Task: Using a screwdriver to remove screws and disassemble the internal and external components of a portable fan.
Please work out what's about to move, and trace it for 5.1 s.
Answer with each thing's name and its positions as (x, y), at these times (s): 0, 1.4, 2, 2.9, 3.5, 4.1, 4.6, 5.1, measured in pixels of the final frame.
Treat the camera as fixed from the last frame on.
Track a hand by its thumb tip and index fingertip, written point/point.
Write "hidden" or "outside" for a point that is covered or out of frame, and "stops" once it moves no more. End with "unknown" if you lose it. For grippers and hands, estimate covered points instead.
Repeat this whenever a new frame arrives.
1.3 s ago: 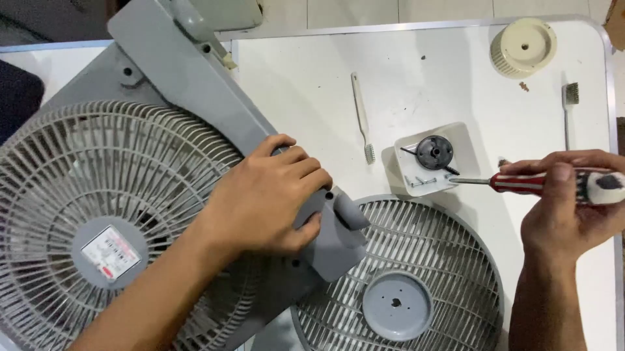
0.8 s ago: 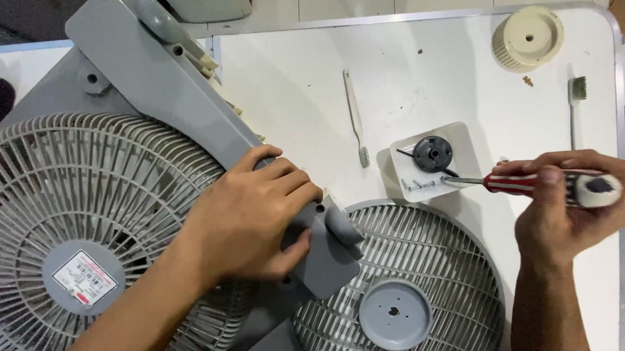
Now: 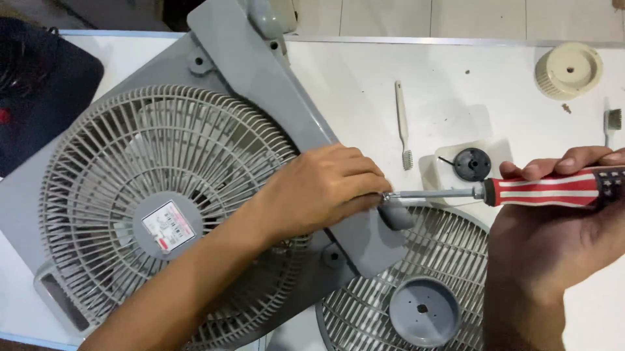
screwdriver with stars-and-stripes handle: (518, 191) (501, 224) (497, 227) (414, 217) (400, 221) (400, 225) (393, 226) (393, 223)
left hand: (383, 200)/(386, 188) (370, 192)/(377, 189) (368, 184)/(366, 192) (361, 206)/(380, 189) (364, 188)/(372, 192) (374, 196)/(376, 193) (363, 193)/(375, 191) (364, 198)/(373, 191)
right hand: (621, 174)/(604, 166) outside/(575, 219) (589, 264)/(562, 205) (393, 243)/(420, 197) (400, 265)/(425, 211) (375, 268)/(410, 208) (440, 302)/(411, 236) (395, 270)/(391, 238)

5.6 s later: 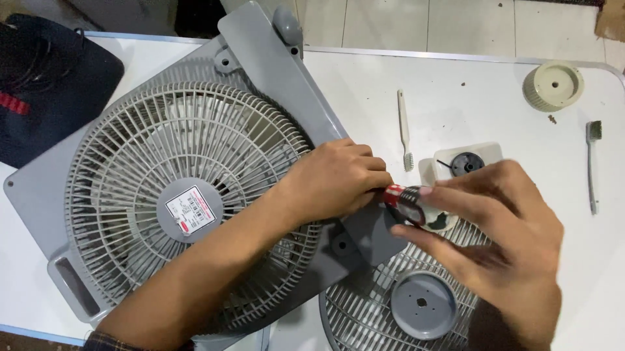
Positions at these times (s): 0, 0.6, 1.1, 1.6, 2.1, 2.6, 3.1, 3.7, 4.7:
screwdriver with stars-and-stripes handle: (411, 203) (402, 198) (409, 199) (406, 198) (407, 201) (415, 202) (435, 208) (469, 206) (509, 168)
left hand: (378, 185)/(376, 186) (361, 188)/(375, 188) (366, 188)/(387, 184) (361, 191)/(388, 183) (360, 196)/(380, 187) (366, 194)/(385, 186) (376, 193)/(383, 186) (370, 187)/(383, 184) (388, 193)/(377, 181)
right hand: (395, 231)/(427, 187) (425, 232)/(405, 195) (396, 248)/(416, 175) (412, 247)/(417, 179) (402, 250)/(418, 177) (389, 238)/(409, 177) (410, 235)/(444, 183) (447, 229)/(505, 183) (489, 178)/(512, 161)

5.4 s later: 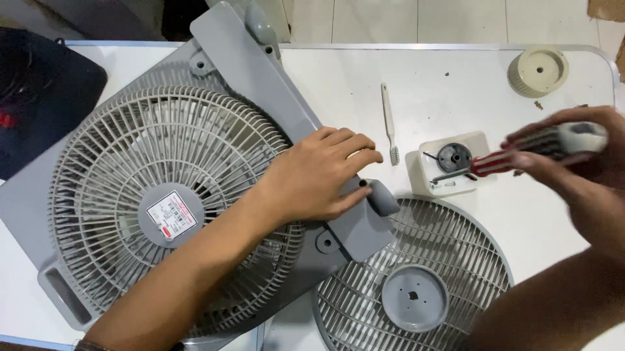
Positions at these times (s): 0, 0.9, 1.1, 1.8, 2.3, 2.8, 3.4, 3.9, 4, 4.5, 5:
screwdriver with stars-and-stripes handle: (513, 157) (508, 160) (505, 162) (488, 176) (492, 171) (487, 132) (497, 97) (494, 84) (482, 86) (445, 120) (440, 127)
small metal screw: (434, 182) (377, 170) (376, 170) (370, 166) (370, 163) (362, 138) (354, 127) (326, 100) (322, 103) (318, 122) (315, 123)
left hand: (373, 192)/(378, 160) (370, 170)/(373, 166) (371, 172)/(372, 167) (368, 163)/(366, 165) (369, 166)/(368, 161) (361, 145)/(357, 139) (359, 136)/(355, 129) (326, 112)/(331, 109) (321, 112)/(327, 107) (314, 131)/(315, 127) (313, 130)/(320, 127)
right hand: (510, 156)/(544, 122) (598, 162)/(561, 125) (606, 164)/(565, 127) (555, 208)/(574, 154) (557, 203)/(574, 148) (580, 117)/(574, 107) (583, 61)/(566, 61) (594, 53)/(587, 53) (586, 55)/(584, 52) (514, 117)/(536, 83) (519, 126)/(518, 93)

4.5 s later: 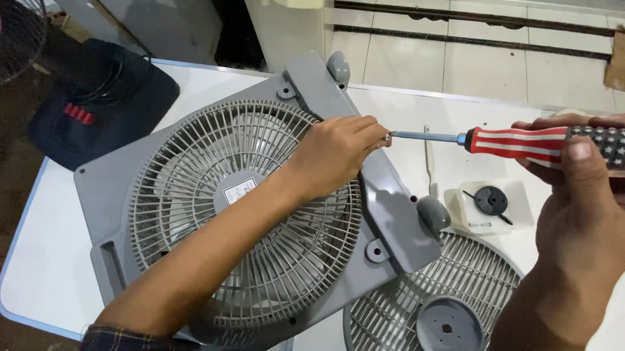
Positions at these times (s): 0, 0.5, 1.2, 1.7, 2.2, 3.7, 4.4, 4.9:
screwdriver with stars-and-stripes handle: (508, 142) (499, 151) (487, 157) (485, 135) (484, 119) (468, 100) (416, 66) (390, 50)
small metal screw: (388, 137) (387, 137) (380, 132) (381, 130) (379, 122) (371, 94) (341, 82) (336, 83)
left hand: (384, 144)/(385, 142) (381, 144)/(387, 143) (376, 131)/(374, 134) (371, 133)/(380, 127) (374, 129)/(376, 120) (334, 106)/(344, 87) (331, 117)/(330, 81) (330, 118)/(331, 85)
right hand: (575, 140)/(590, 119) (575, 152)/(570, 129) (539, 154)/(529, 150) (557, 118)/(533, 128) (558, 94)/(519, 116) (525, 90)/(524, 92) (434, 45)/(455, 41) (389, 39)/(416, 18)

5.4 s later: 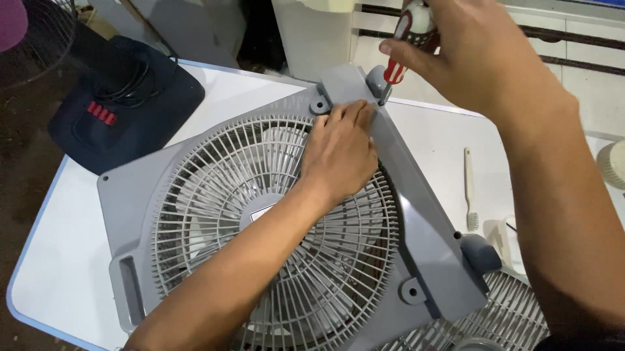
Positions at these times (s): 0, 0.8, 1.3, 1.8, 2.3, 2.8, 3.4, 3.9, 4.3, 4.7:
left hand: (371, 138)/(371, 104) (387, 146)/(403, 100) (390, 137)/(382, 103) (372, 90)/(392, 85) (398, 83)/(389, 82) (400, 83)/(383, 81) (395, 80)/(393, 73) (402, 82)/(389, 76) (398, 83)/(395, 65) (396, 87)/(381, 88)
right hand: (392, 50)/(418, 18) (384, 18)/outside (414, 32)/(390, 18) (386, 19)/(411, 6) (405, 16)/(406, 19) (393, 30)/(420, 20) (410, 27)/(393, 9) (385, 33)/(406, 26) (390, 28)/(405, 15) (382, 29)/(424, 18)

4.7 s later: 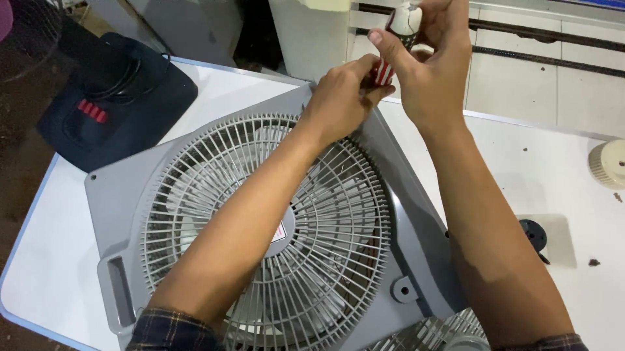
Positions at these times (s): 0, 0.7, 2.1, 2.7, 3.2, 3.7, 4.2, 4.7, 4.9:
left hand: (389, 87)/(374, 88) (388, 92)/(382, 81) (383, 91)/(378, 83) (370, 87)/(391, 53) (385, 78)/(381, 71) (379, 85)/(381, 70) (379, 86)/(381, 71) (383, 79)/(380, 71) (381, 87)/(385, 70)
right hand: (373, 28)/(415, 18) (375, 29)/(409, 13) (368, 35)/(397, 6) (373, 32)/(403, 20) (396, 31)/outside (371, 41)/(407, 19) (371, 37)/(403, 20) (384, 38)/outside (374, 35)/(417, 14)

